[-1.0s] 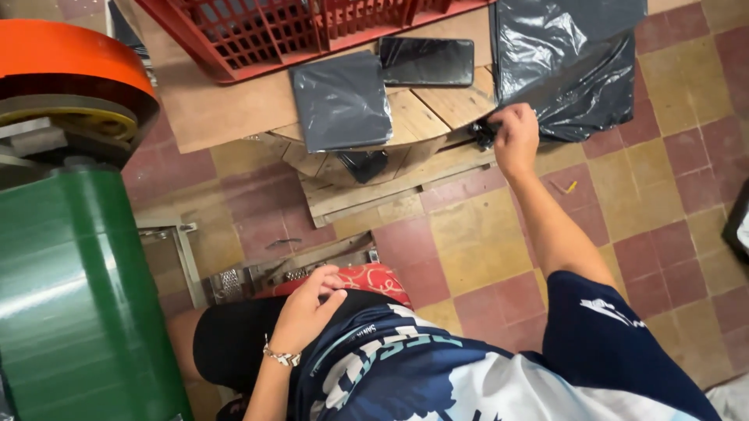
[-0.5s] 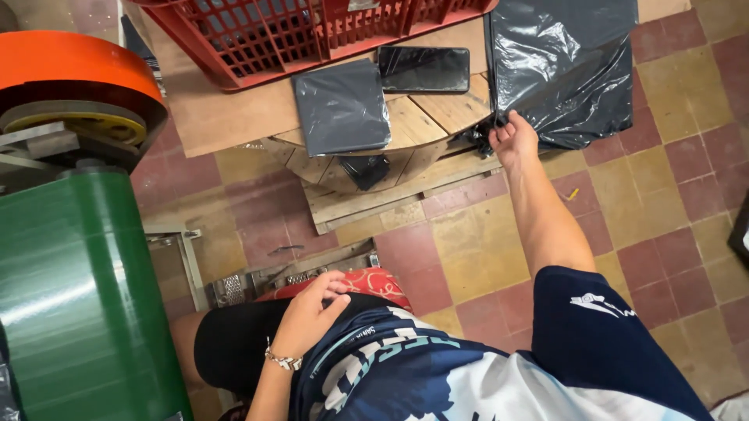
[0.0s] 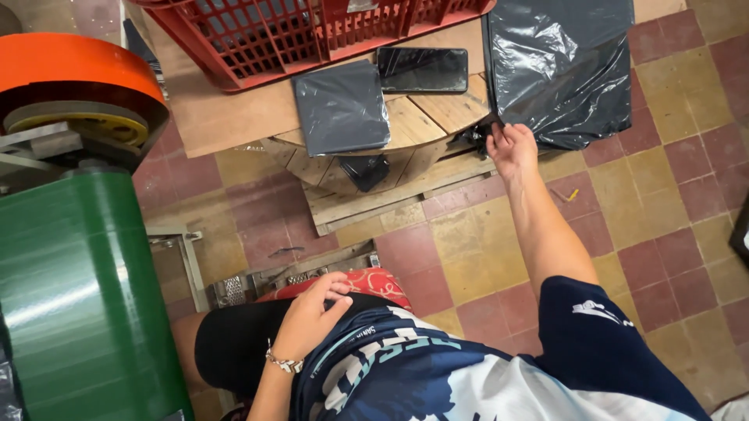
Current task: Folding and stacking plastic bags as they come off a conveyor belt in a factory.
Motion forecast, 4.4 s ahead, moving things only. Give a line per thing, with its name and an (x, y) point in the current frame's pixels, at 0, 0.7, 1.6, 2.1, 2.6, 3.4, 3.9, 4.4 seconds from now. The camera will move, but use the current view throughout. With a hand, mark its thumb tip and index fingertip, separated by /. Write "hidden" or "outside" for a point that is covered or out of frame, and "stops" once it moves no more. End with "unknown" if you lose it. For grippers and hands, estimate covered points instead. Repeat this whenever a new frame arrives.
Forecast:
large black plastic bag: (558, 66) (557, 68) (557, 63) (555, 51) (555, 26) (574, 2) hidden hidden
left hand: (348, 301)/(348, 280) (351, 305)/(352, 285) (350, 305)/(351, 285) (347, 307)/(348, 284) (349, 308)/(349, 286) (344, 309)/(344, 287) (345, 303)/(345, 283) (354, 370)/(334, 297)
right hand: (503, 130)/(515, 127) (492, 126)/(497, 119) (501, 125)/(503, 130) (538, 89)/(540, 93) (496, 89)/(502, 91) (567, 57)/(563, 45) unknown

